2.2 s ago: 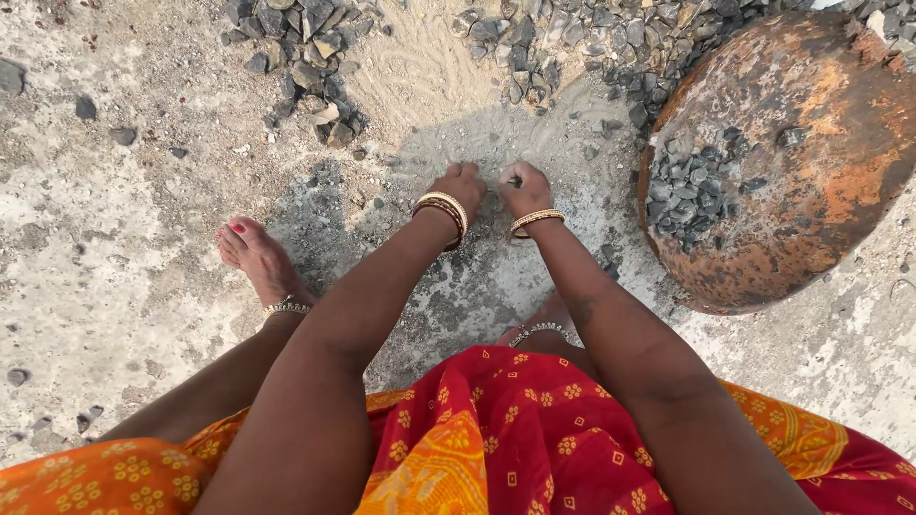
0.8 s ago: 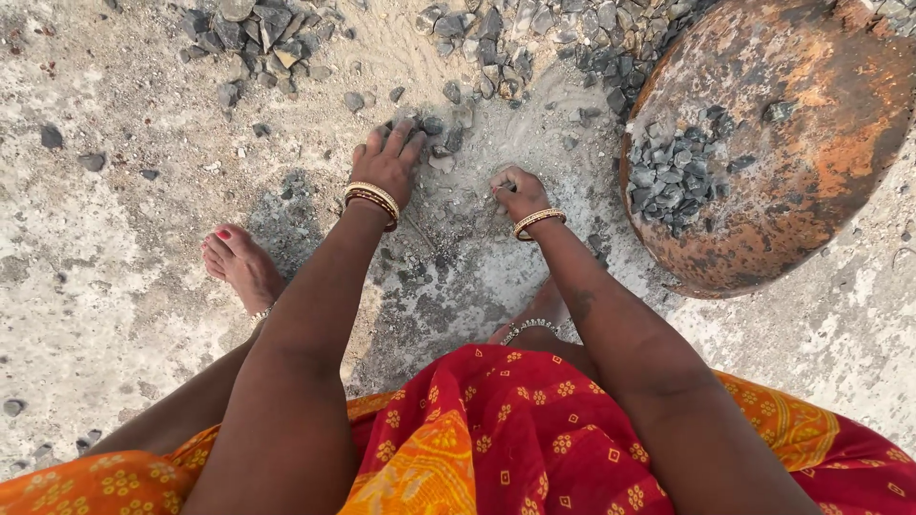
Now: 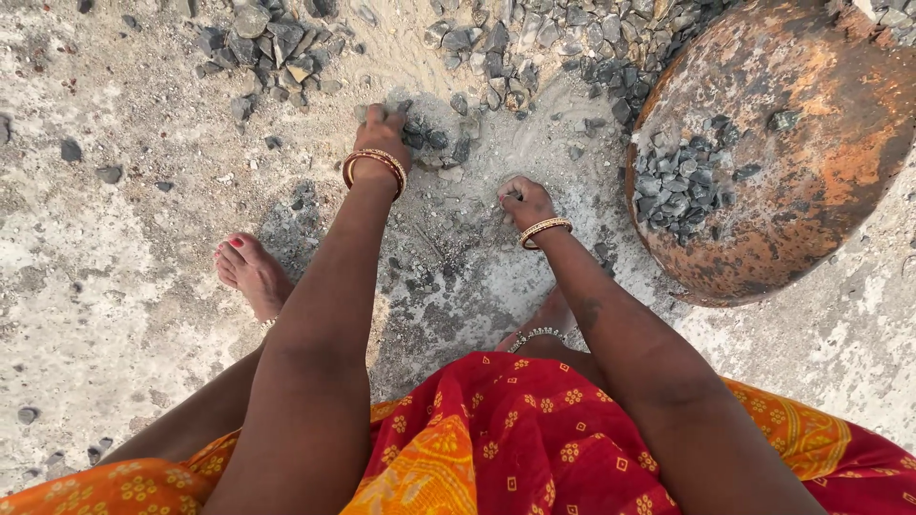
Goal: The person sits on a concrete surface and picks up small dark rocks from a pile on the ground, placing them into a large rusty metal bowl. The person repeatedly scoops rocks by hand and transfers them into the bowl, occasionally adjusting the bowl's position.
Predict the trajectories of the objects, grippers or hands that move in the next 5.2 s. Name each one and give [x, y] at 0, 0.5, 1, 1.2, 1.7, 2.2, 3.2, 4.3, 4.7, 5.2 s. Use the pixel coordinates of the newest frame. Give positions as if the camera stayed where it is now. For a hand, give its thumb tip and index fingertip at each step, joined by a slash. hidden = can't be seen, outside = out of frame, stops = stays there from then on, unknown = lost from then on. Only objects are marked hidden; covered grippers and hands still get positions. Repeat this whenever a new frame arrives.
handful of grey stones: [396, 114] [376, 142] [352, 111] [342, 100] [396, 121] [395, 125] [392, 133] [385, 136] [428, 146] [477, 157]
handful of grey stones: [514, 195] [435, 174] [519, 135] [489, 153] [478, 159] [488, 159] [499, 171] [529, 165] [485, 188] [508, 187]
left hand: [394, 143]/[401, 115] [373, 117]/[381, 119] [373, 123]/[377, 117] [365, 110]/[359, 105] [420, 125]/[410, 120] [411, 141]/[402, 125] [405, 143]/[405, 133] [395, 115]/[403, 108] [434, 170]/[427, 160] [488, 173]/[484, 168]
right hand: [502, 199]/[500, 196] [427, 191]/[441, 168] [537, 109]/[522, 118] [471, 153]/[481, 147] [469, 167]/[486, 153] [473, 172]/[500, 156] [487, 152]/[489, 149] [534, 135]/[517, 145] [481, 203]/[496, 185] [506, 203]/[523, 177]

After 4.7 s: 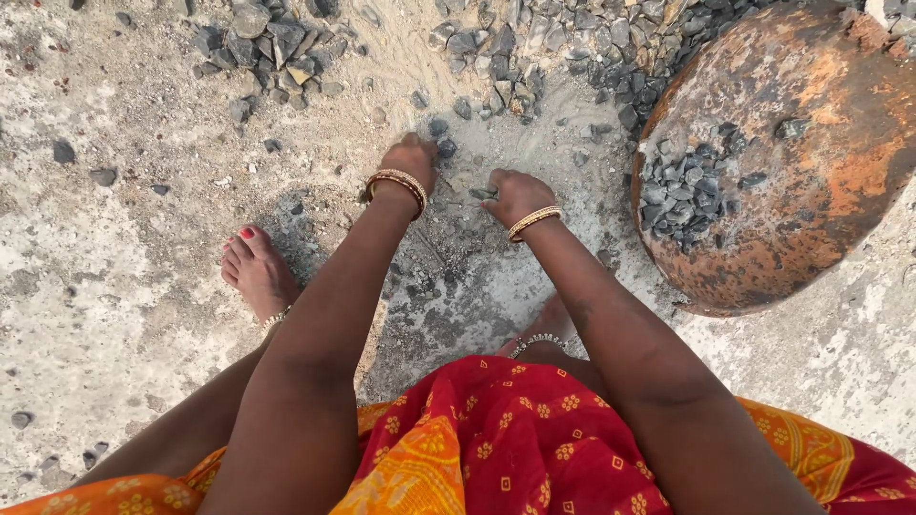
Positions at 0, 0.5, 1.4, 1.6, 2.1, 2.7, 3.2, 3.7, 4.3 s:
handful of grey stones: [429, 153] [478, 163] hidden hidden hidden hidden hidden hidden hidden
handful of grey stones: [487, 193] [509, 192] hidden hidden hidden hidden hidden hidden hidden
handful of dark stones: hidden hidden hidden [436, 132] [425, 117] [411, 99] [409, 137] [442, 125] [478, 112]
handful of dark stones: hidden hidden hidden hidden [523, 125] [539, 134] [538, 143] [524, 133] [550, 140]
left hand: [435, 177]/[429, 167] [489, 179]/[486, 173] [489, 117]/[471, 100] [441, 145]/[424, 117] [449, 171]/[458, 160] [404, 120]/[421, 93] [421, 109]/[429, 107] [453, 134]/[460, 113] [478, 123]/[480, 111]
right hand: [483, 208]/[497, 190] [508, 208]/[524, 181] [584, 170]/[589, 153] [510, 197]/[515, 177] [510, 140]/[535, 103] [537, 107]/[536, 101] [536, 119]/[528, 119] [510, 142]/[526, 114] [556, 115]/[548, 114]

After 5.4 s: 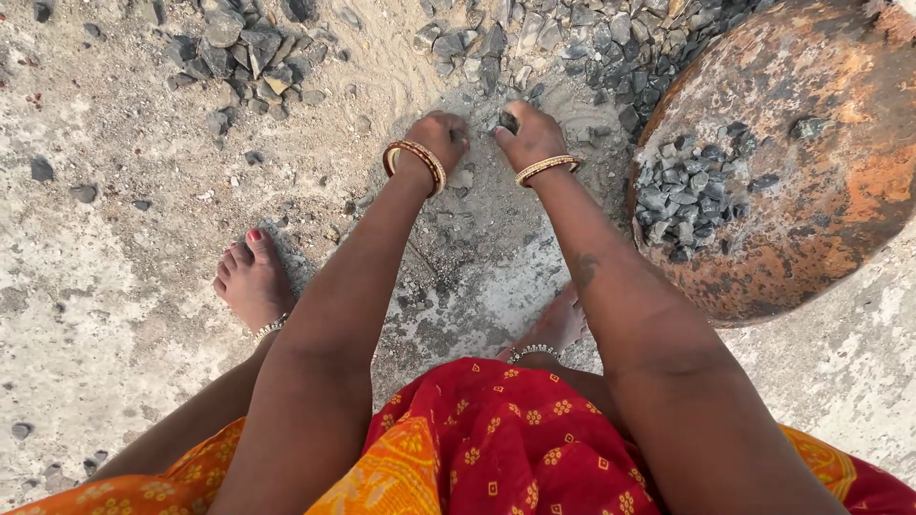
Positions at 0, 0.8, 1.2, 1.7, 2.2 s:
handful of dark stones: [457, 133] hidden hidden [618, 154] hidden
handful of dark stones: [507, 123] [544, 112] [592, 127] [668, 149] hidden
left hand: [466, 138]/[465, 133] [471, 128]/[473, 110] [467, 137]/[479, 123] [640, 128]/[640, 125] [793, 152]/[743, 126]
right hand: [498, 128]/[510, 113] [535, 107]/[541, 106] [506, 155]/[527, 132] [650, 147]/[658, 137] [847, 206]/[835, 191]

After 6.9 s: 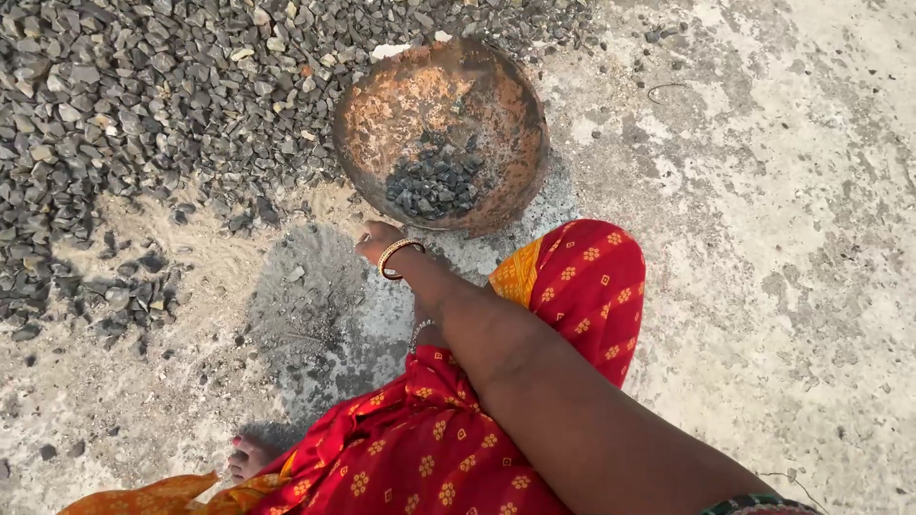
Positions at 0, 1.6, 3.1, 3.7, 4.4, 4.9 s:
right hand: [356, 253]/[360, 246] [361, 257]/[365, 249] [385, 260]/[389, 251] [358, 252]/[359, 241] [308, 265]/[306, 251] [315, 304]/[306, 292]

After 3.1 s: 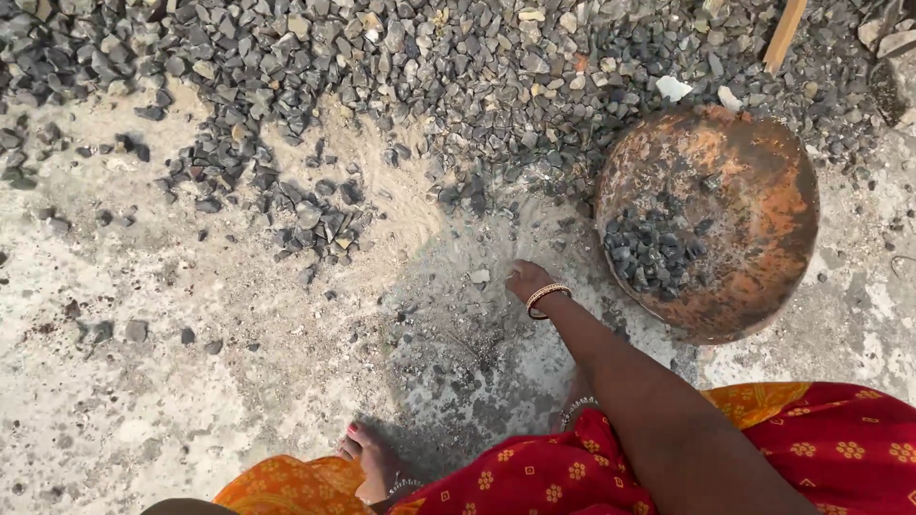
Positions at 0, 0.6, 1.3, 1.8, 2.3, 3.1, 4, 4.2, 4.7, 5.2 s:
left hand: [217, 490]/[245, 483] [352, 257]/[346, 256] [501, 274]/[496, 245] [438, 265]/[428, 268] [499, 283]/[500, 272] [440, 258]/[440, 253] [497, 281]/[498, 276] [468, 269]/[470, 269] [383, 269]/[380, 274] [324, 292]/[274, 258]
right hand: [509, 283]/[514, 275] [492, 264]/[495, 252] [453, 261]/[457, 246] [446, 307]/[440, 290] [446, 305]/[438, 282] [460, 296]/[458, 277] [461, 290]/[460, 280] [462, 294]/[458, 280] [472, 287]/[475, 269] [486, 282]/[480, 250]

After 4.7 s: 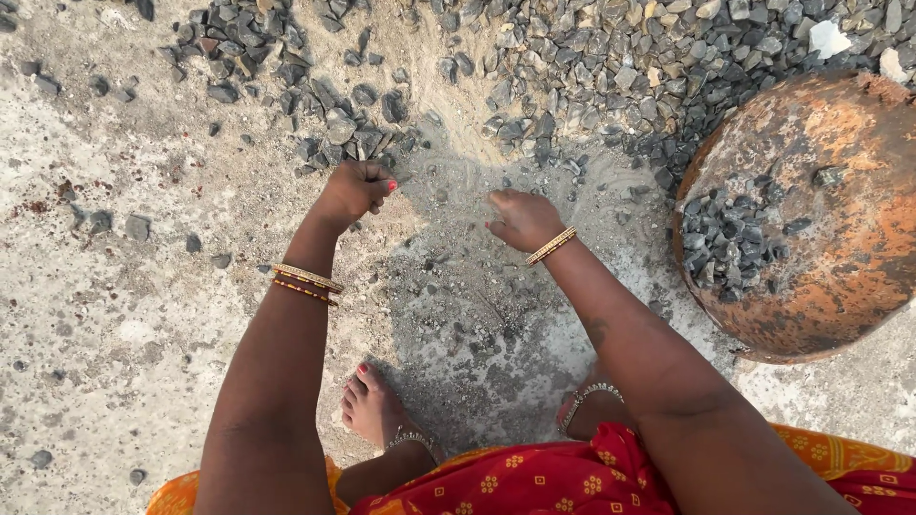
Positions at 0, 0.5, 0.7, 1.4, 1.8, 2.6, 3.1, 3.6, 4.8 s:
small handful of gravel: hidden hidden hidden [376, 159] [387, 164] [404, 196] [363, 187] [397, 194] hidden
left hand: [394, 185]/[390, 190] [324, 199]/[271, 147] [369, 201]/[324, 154] [382, 188]/[379, 152] [391, 206]/[406, 181] [415, 208]/[409, 188] [362, 164]/[364, 167] [392, 202]/[395, 173] [871, 259]/[852, 234]
right hand: [489, 226]/[496, 206] [506, 223]/[507, 185] [504, 235]/[506, 189] [498, 226]/[499, 183] [513, 180]/[503, 144] [494, 215]/[486, 193] [496, 187]/[482, 158] [478, 228]/[481, 210] [860, 269]/[859, 261]

